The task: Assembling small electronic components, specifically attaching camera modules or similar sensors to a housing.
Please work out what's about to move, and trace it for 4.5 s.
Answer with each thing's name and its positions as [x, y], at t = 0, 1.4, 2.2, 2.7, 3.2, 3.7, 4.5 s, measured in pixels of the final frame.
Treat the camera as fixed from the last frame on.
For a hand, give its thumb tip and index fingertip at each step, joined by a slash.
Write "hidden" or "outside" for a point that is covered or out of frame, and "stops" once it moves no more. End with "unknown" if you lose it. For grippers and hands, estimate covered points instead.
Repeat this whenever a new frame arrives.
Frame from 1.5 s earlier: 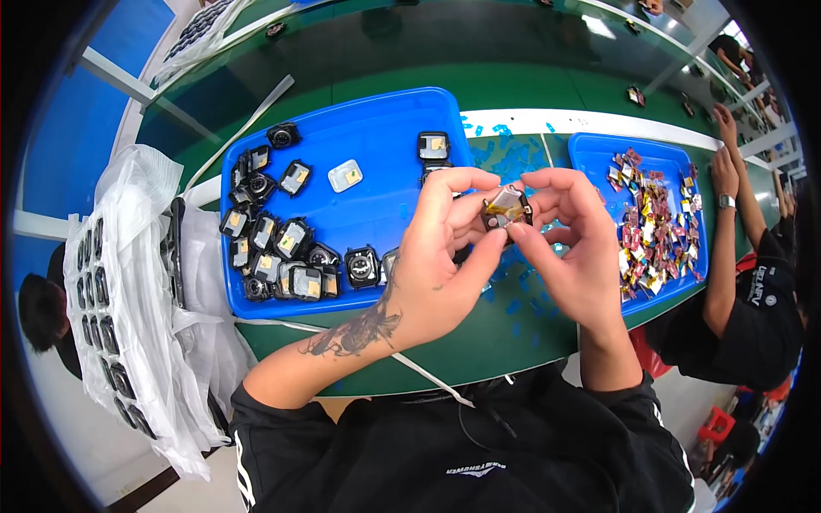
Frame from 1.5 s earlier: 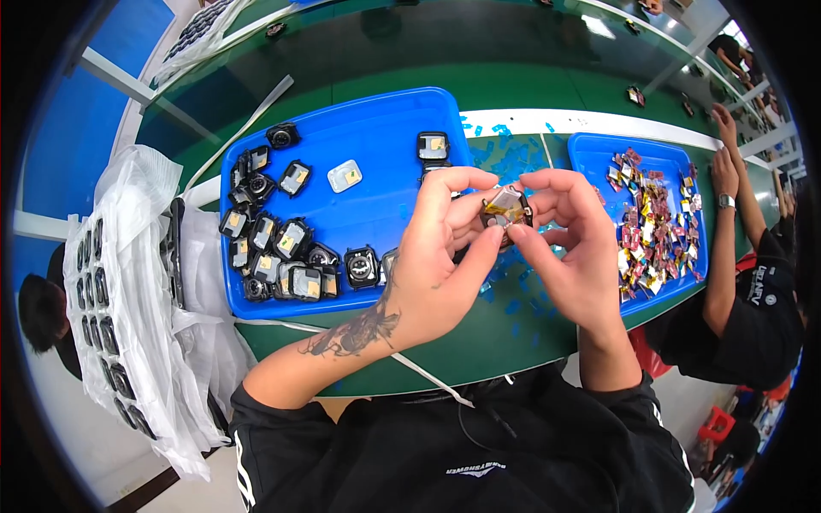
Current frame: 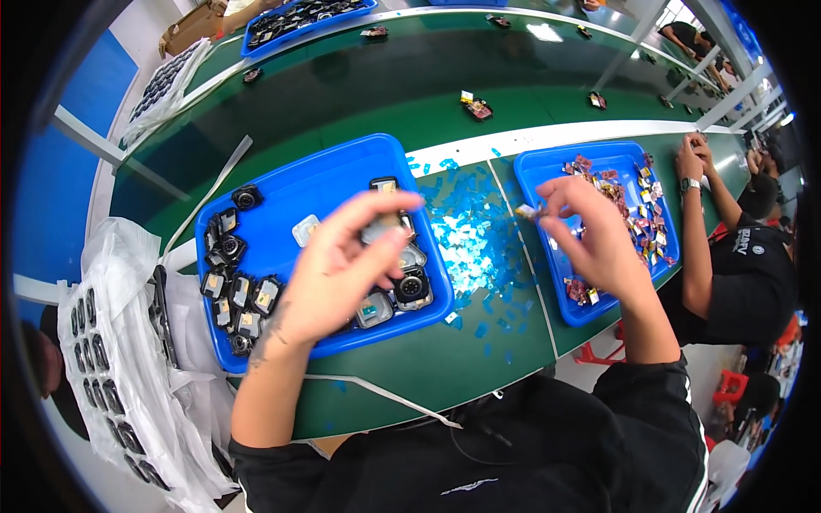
black watch housing: [382, 231] [444, 239] [450, 245] [449, 252] [439, 228] [459, 230] [462, 234]
small red circuit board with battery: [529, 213] [490, 265] [489, 265] [493, 260] [516, 243] [466, 256] [483, 265]
left hand: [403, 243]/[412, 200] [469, 290]/[466, 275] [468, 292]/[467, 278] [473, 285]/[476, 279] [428, 258]/[434, 196] [448, 269]/[450, 210] [450, 261]/[447, 206]
right hand: [548, 222]/[556, 212] [485, 270]/[494, 261] [484, 265]/[488, 255] [494, 257]/[475, 237] [517, 238]/[526, 227] [463, 257]/[462, 243] [477, 259]/[494, 230]

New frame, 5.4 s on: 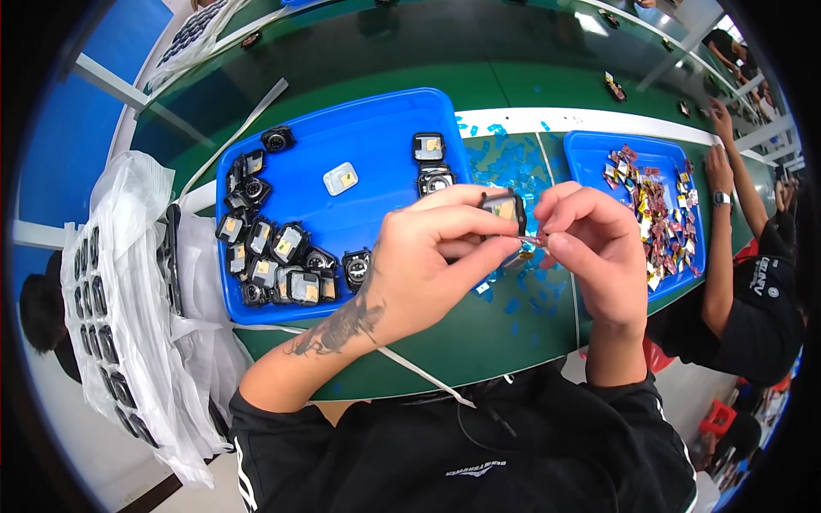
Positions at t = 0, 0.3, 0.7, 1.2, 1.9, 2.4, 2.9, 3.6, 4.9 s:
black watch housing: [503, 213] [499, 216] [508, 213] [493, 195] [529, 76] stops
small red circuit board with battery: [532, 242] [524, 240] [521, 237] [494, 221] [536, 86] stops
black watch housing: hidden hidden hidden hidden hidden [428, 190] [460, 210] [462, 208] [475, 214]
small red circuit board with battery: hidden hidden hidden hidden hidden [612, 175] [632, 170] [517, 234] [519, 232]
left hand: [501, 246]/[513, 224] [500, 246]/[513, 224] [499, 247]/[508, 181] [483, 220]/[476, 161] [280, 178]/[272, 174] [435, 200]/[436, 182] [475, 233]/[496, 185] [495, 244]/[504, 223] [504, 248]/[510, 236]
right hand: [548, 236]/[545, 225] [533, 249]/[545, 220] [523, 235]/[550, 207] [503, 215]/[510, 173] [543, 69]/[551, 63] [614, 186]/[616, 173] [643, 161]/[633, 169] [496, 269]/[528, 216] [522, 225]/[531, 212]

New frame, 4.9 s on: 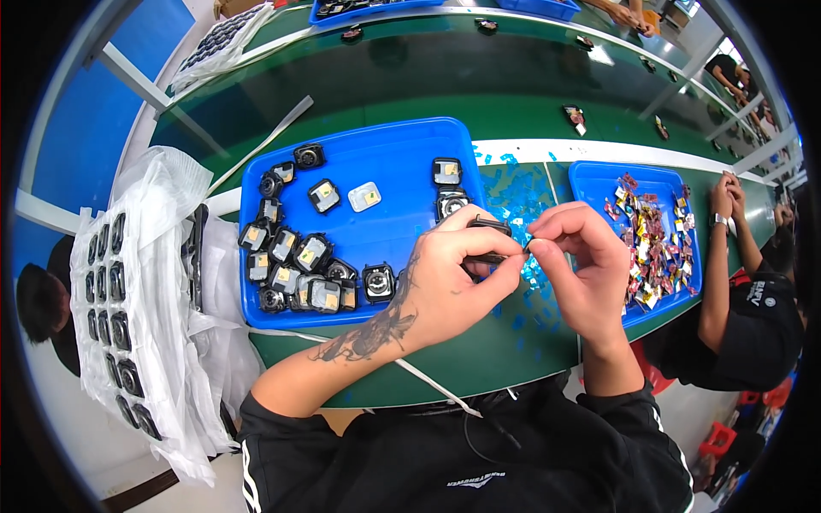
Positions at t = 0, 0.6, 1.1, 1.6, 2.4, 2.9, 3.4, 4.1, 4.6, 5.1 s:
black watch housing: [489, 233] [451, 189] [326, 477] outside hidden hidden hidden [412, 214] [421, 269] [449, 237]
small red circuit board with battery: [527, 250] [473, 194] [365, 509] hidden hidden hidden [302, 444] [433, 243] [466, 274] [483, 233]
left hand: [514, 264]/[520, 254] [461, 190]/[474, 192] [326, 488]/[353, 482] outside [350, 434]/[348, 435] [317, 379]/[316, 378] [308, 454]/[305, 450] [417, 227]/[421, 215] [467, 258]/[468, 254] [489, 240]/[484, 232]
right hand: [531, 244]/[538, 232] [582, 275]/[588, 262] unknown

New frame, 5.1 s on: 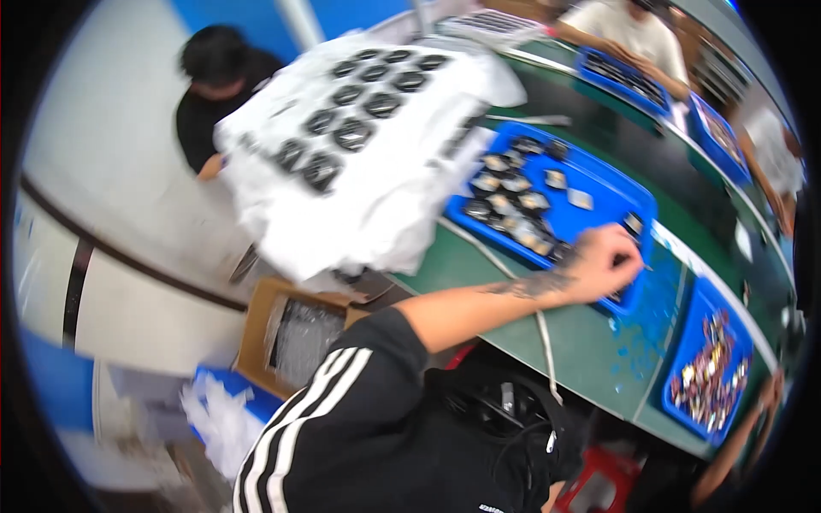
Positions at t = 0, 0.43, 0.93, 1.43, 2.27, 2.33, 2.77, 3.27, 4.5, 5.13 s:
black watch housing: [621, 259] [625, 237] [633, 250] [625, 256] [582, 209] [582, 206] [601, 211] [587, 221] [656, 298] [656, 298]
small red circuit board with battery: [643, 268] [647, 264] [655, 268] [645, 269] [590, 243] [589, 244] [616, 251] [607, 241] [657, 324] [657, 324]
white paper tissue: hidden hidden hidden hidden [623, 486] [649, 483] hidden hidden [616, 388] [510, 416]
left hand: [645, 273]/[642, 268] [639, 266]/[633, 261] [643, 269]/[636, 268] [638, 269]/[633, 264] [591, 228]/[589, 230] [595, 226]/[593, 228] [612, 241]/[612, 239] [603, 232]/[603, 228] [651, 340]/[642, 320] [516, 424]/[496, 379]
right hand: [692, 420]/[694, 409] [675, 401]/[676, 391] [639, 449]/[639, 439] [556, 472]/[561, 461] [636, 494]/[634, 485] [655, 496]/[656, 484] unknown

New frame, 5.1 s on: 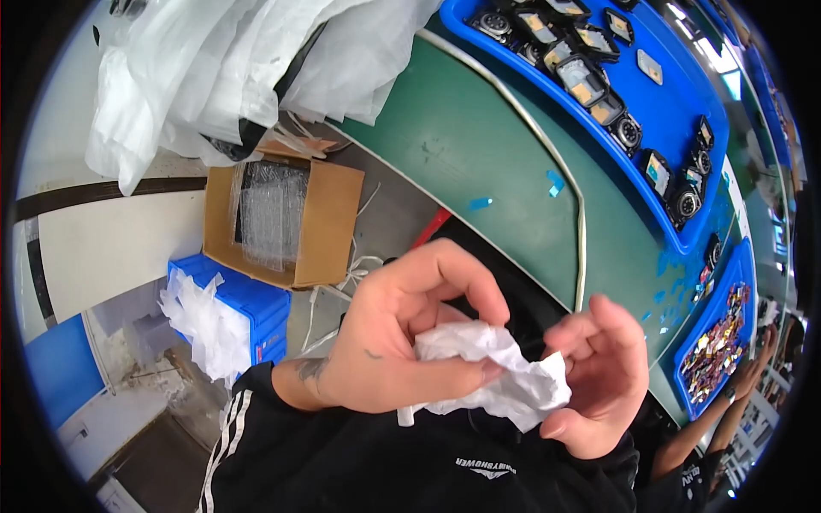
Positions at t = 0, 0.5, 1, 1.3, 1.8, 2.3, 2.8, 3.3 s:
white paper tissue: [491, 374] [520, 364] [490, 368] [408, 361] [344, 368] [370, 348] [379, 368] [369, 283]
left hand: [496, 392]/[485, 309] [504, 379]/[512, 256] [449, 363]/[434, 321] [363, 375]/[347, 325] [276, 365]/[279, 335] [304, 345]/[307, 311] [305, 372]/[315, 343] [325, 293]/[324, 270]
right hand: [523, 439]/[586, 294] [557, 402]/[578, 361] [551, 390]/[582, 357] [492, 363]/[507, 344] [440, 417]/[504, 354] [483, 365]/[511, 339] [504, 390]/[547, 352] [418, 294]/[431, 260]

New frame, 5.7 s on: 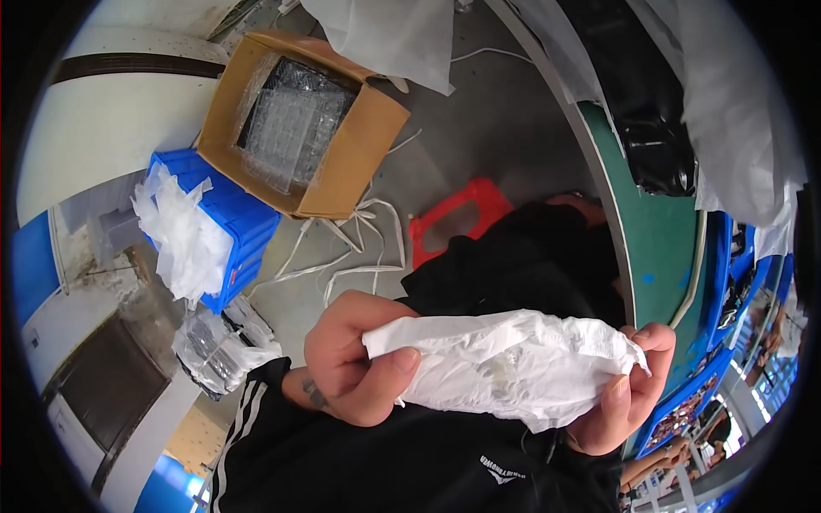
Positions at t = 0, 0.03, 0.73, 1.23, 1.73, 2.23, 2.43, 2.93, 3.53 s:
white paper tissue: [507, 367] [507, 367] [538, 245] [484, 221] [490, 254] [581, 286] [595, 316] [669, 315] [691, 334]
left hand: [403, 351]/[402, 322] [406, 350]/[404, 321] [510, 316]/[532, 294] [437, 212]/[472, 195] [442, 250]/[454, 214] [518, 284]/[554, 264] [551, 309]/[571, 271] [633, 318]/[666, 336] [665, 267]/[703, 212]
right hand: [623, 379]/[634, 335] [624, 380]/[635, 334] [557, 258]/[546, 238] [507, 233]/[498, 212] [521, 271]/[524, 244] [629, 291]/[625, 276] [629, 319]/[643, 291] [668, 352]/[689, 298] [677, 346]/[705, 339]

